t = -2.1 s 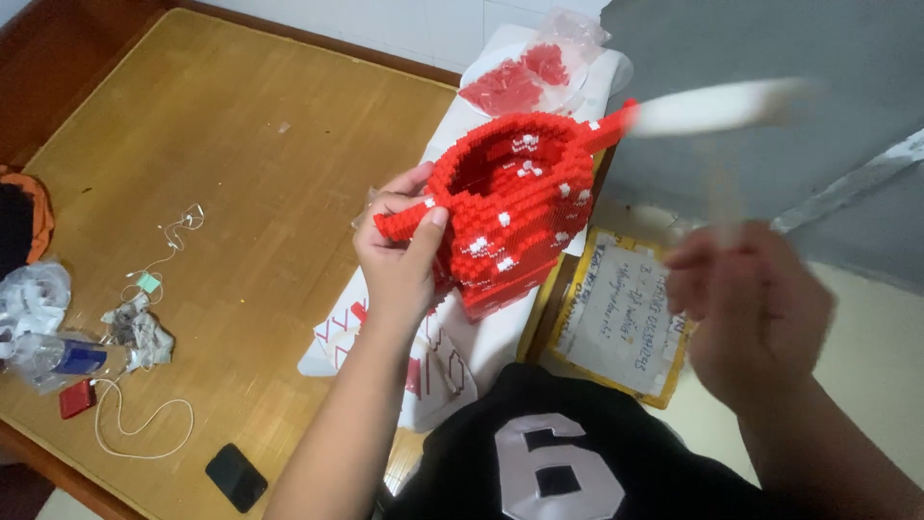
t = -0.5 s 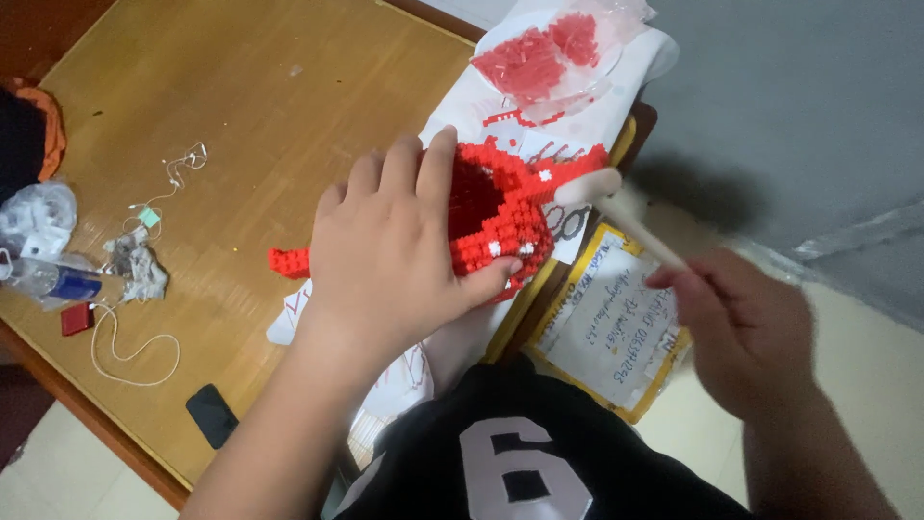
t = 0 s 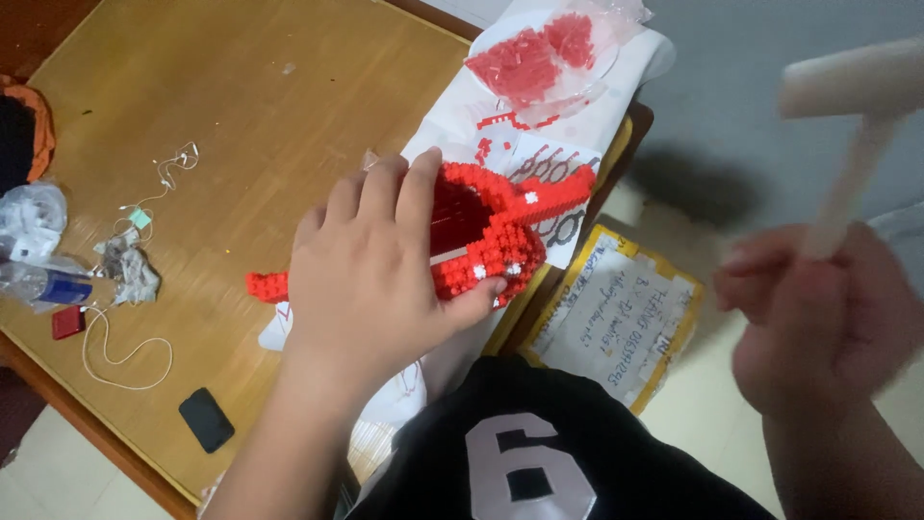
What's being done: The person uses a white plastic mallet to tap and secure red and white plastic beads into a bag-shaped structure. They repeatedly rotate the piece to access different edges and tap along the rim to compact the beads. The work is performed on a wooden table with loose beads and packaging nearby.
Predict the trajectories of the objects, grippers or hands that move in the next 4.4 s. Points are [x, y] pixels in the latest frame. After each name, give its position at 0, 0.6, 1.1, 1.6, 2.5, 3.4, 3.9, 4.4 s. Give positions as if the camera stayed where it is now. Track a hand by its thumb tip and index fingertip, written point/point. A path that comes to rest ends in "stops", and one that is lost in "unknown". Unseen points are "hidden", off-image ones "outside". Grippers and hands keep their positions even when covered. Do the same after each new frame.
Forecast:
red and white bead bag: [465, 234] [466, 233] [424, 241] [431, 248] [392, 257] [385, 259] [404, 256] [402, 248]
white plastic mallet: [863, 144] [829, 200] [624, 198] [481, 176] [510, 115] [443, 171] [488, 187] [390, 265]
left hand: [506, 275]/[425, 163] [507, 277]/[426, 165] [455, 306]/[321, 157] [449, 324]/[352, 227] [336, 301]/[303, 274] [331, 298]/[309, 271] [343, 293]/[314, 270] [343, 288]/[315, 265]
right hand: [804, 263]/[740, 262] [782, 276]/[726, 284] [696, 263]/[661, 294] [551, 236]/[562, 250] [588, 240]/[545, 247] [515, 259]/[500, 276] [542, 284]/[512, 313] [467, 309]/[490, 331]

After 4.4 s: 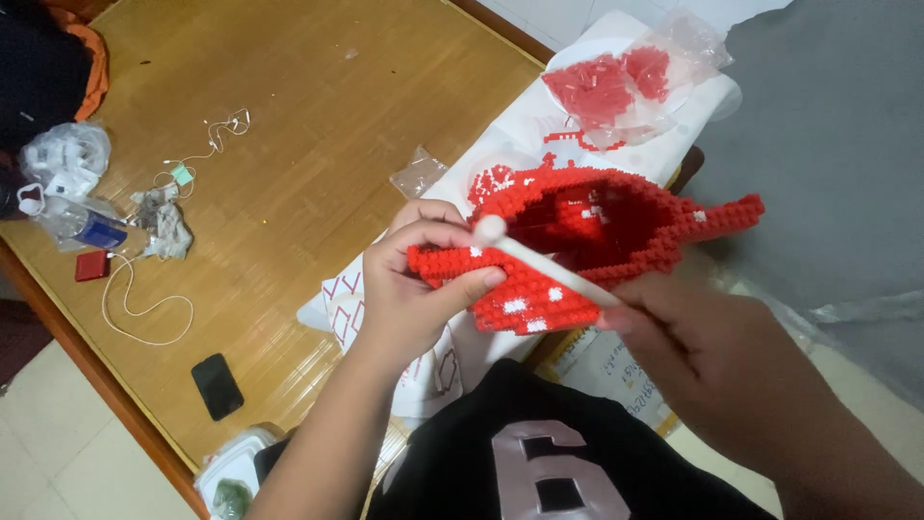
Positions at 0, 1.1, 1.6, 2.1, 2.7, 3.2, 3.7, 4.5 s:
red and white bead bag: [572, 246] [567, 255] [576, 253] [598, 247] stops
white plastic mallet: [531, 260] [755, 226] [637, 267] [867, 296] [918, 256] [764, 243] [644, 317] [878, 281]
left hand: [499, 275]/[477, 248] [493, 270]/[473, 251] [494, 269]/[476, 252] [610, 317]/[539, 197] [600, 319]/[534, 197] [602, 317]/[538, 205] [593, 312]/[540, 211] [595, 314]/[546, 210]
right hand: [617, 316]/[628, 342] [837, 347]/[756, 352] [734, 336]/[704, 348] [912, 382]/[833, 384] outside/[821, 359] [857, 313]/[792, 363] [765, 352]/[725, 358] outside/[860, 370]

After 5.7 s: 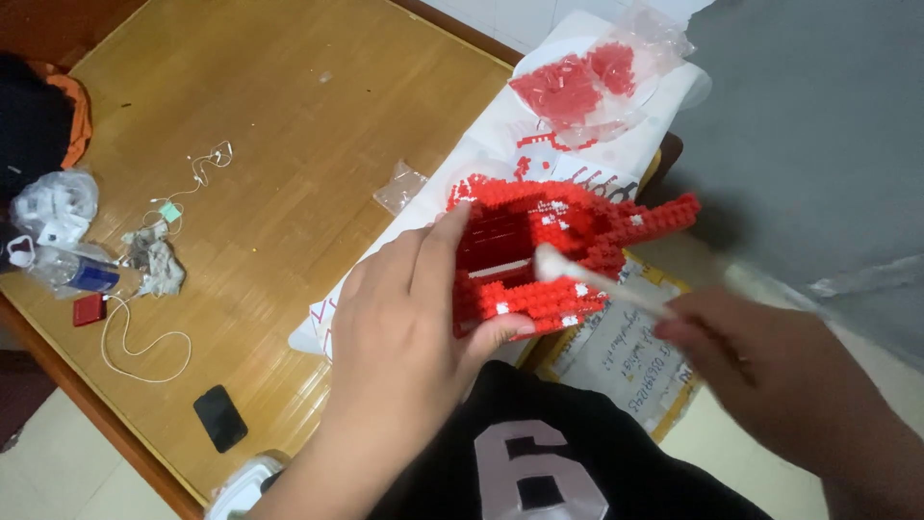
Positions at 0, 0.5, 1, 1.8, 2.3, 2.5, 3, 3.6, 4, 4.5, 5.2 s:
red and white bead bag: [527, 257] [522, 257] [525, 257] [546, 241] [549, 246] [547, 244] [552, 250] [555, 245] [550, 240] [553, 237] [562, 229]
white plastic mallet: [589, 280] [631, 271] [729, 283] [748, 258] [654, 275] [634, 269] [897, 233] [761, 223] [754, 153] [660, 167] [574, 213]
left hand: [539, 327]/[463, 211] [535, 327]/[459, 211] [535, 328]/[460, 212] [579, 291]/[485, 167] [586, 293]/[498, 183] [582, 291]/[493, 185] [596, 304]/[501, 191] [614, 249]/[577, 259] [607, 240]/[576, 270] [606, 229]/[574, 266] [606, 228]/[584, 265]
right hand: [673, 334]/[668, 337] [700, 347]/[673, 344] [756, 369]/[702, 362] [812, 305]/[781, 326] [744, 316]/[732, 320] [710, 312]/[705, 321] [905, 287]/[840, 322] [801, 278]/[768, 320] [775, 221]/[747, 250] [691, 208]/[685, 240] [592, 226]/[586, 237]

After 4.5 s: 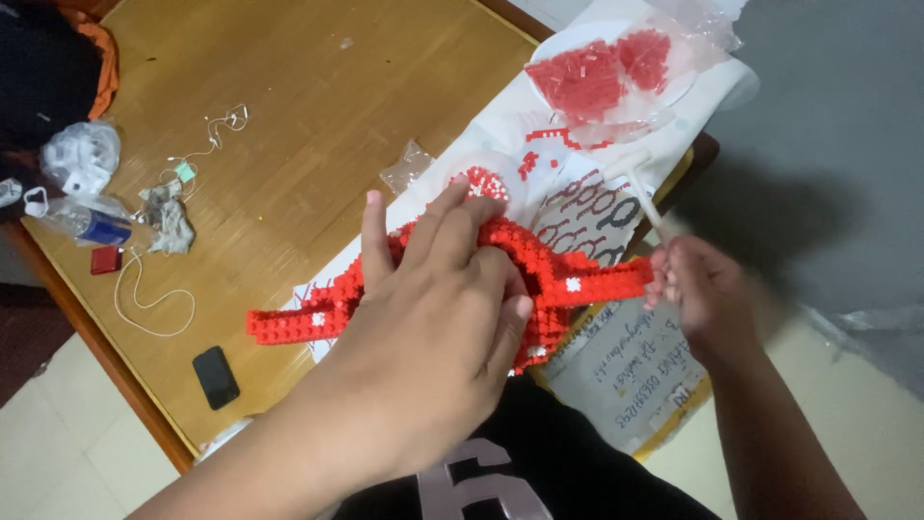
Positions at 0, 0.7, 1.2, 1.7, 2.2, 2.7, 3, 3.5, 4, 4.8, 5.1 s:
red and white bead bag: [462, 296] [471, 290] [468, 283] [454, 279] [448, 279] [450, 288] [447, 277] [454, 260] [425, 291] [442, 295] [442, 296]
white plastic mallet: [644, 199] [565, 226] [529, 222] [649, 138] [676, 61] [477, 104] [602, 172] [534, 219] hidden hidden hidden
left hand: [518, 299]/[489, 328] [516, 299]/[497, 331] [531, 335]/[506, 321] [531, 328]/[486, 330] [534, 329]/[442, 316] [528, 327]/[448, 323] [532, 324]/[444, 272] [534, 311]/[449, 196] [527, 327]/[421, 213] [517, 313]/[429, 215] [500, 309]/[435, 214]
right hand: [672, 251]/[659, 286] [582, 243]/[576, 253] [542, 233]/[544, 246] [648, 168]/[639, 176] [617, 164]/[607, 154] [490, 195]/[526, 234] [628, 190]/[617, 189] [541, 223]/[553, 244] [523, 245]/[506, 270] [547, 280]/[559, 308] [561, 260]/[560, 296]

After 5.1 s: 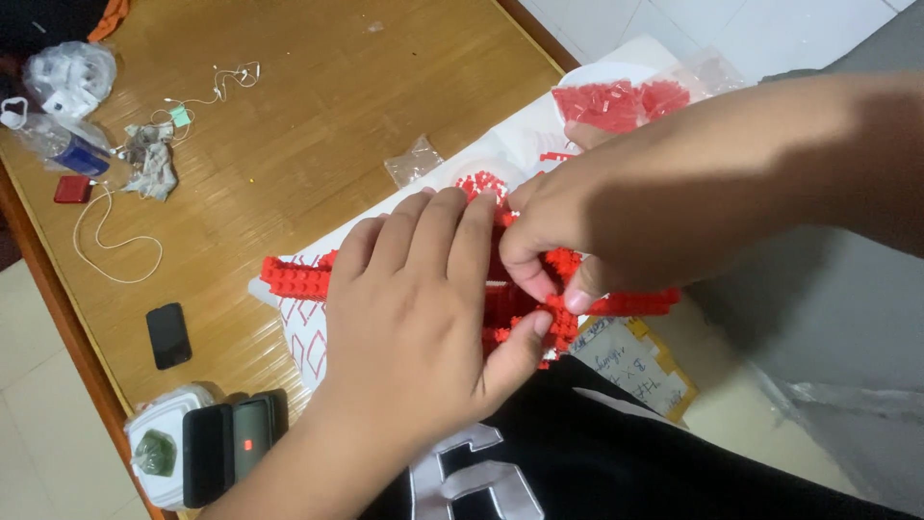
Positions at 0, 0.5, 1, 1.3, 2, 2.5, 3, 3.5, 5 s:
red and white bead bag: [479, 289] [472, 284] [469, 282] [468, 282] [466, 285] [473, 288] [480, 304] [495, 275] [474, 281]
white plastic mallet: hidden hidden hidden hidden hidden hidden hidden [571, 197] [686, 207]
left hand: [549, 311]/[490, 205] [546, 307]/[488, 203] [539, 307]/[487, 201] [533, 316]/[488, 233] [554, 287]/[484, 226] [551, 295]/[490, 235] [522, 365]/[496, 235] [568, 334]/[522, 306] [558, 336]/[523, 304]
right hand: [604, 276]/[594, 311] [605, 278]/[572, 321] [583, 301]/[570, 320] [583, 263]/[568, 311] [576, 254]/[566, 287] [558, 270]/[564, 281] [617, 304]/[570, 281] [700, 184]/[689, 190] [693, 231]/[669, 246]

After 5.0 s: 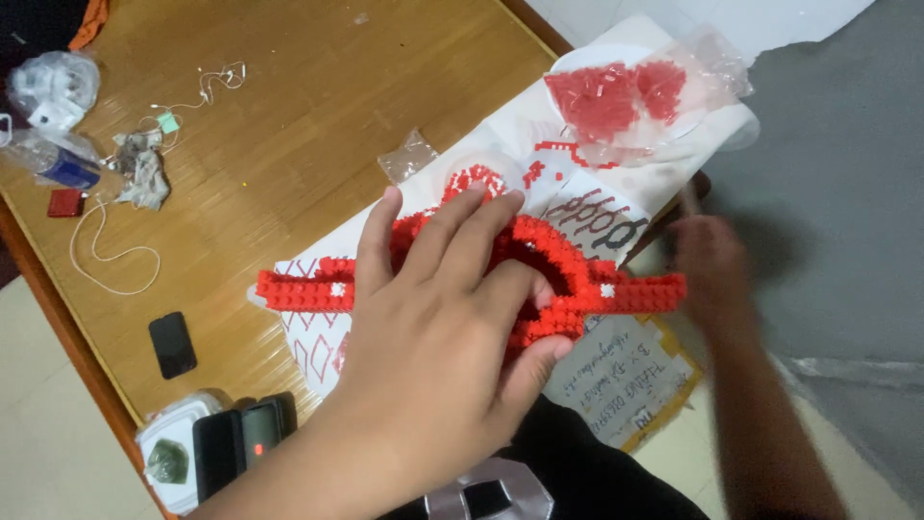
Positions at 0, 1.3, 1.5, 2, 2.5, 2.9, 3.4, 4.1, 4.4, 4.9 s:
red and white bead bag: [474, 292] [475, 319] [477, 319] [479, 316] [484, 308] [480, 297] [476, 298] stops
white plastic mallet: [690, 199] [666, 310] [797, 293] [699, 302] [733, 148] [586, 200] [552, 228] hidden hidden hidden
left hand: [564, 346]/[525, 314] [567, 365]/[525, 330] [569, 364]/[523, 332] [567, 364]/[530, 328] [574, 351]/[526, 335] [520, 398]/[472, 295] [523, 391]/[458, 329] [576, 348]/[491, 284] [571, 358]/[517, 317] [569, 354]/[515, 324]
right hand: [697, 218]/[672, 233] [762, 339]/[731, 304] [859, 323]/[788, 308] [798, 334]/[739, 314] [780, 206]/[747, 214] [597, 212]/[591, 234] [595, 217]/[602, 230] [600, 312]/[576, 351] [579, 311]/[582, 328] [593, 295]/[582, 331]

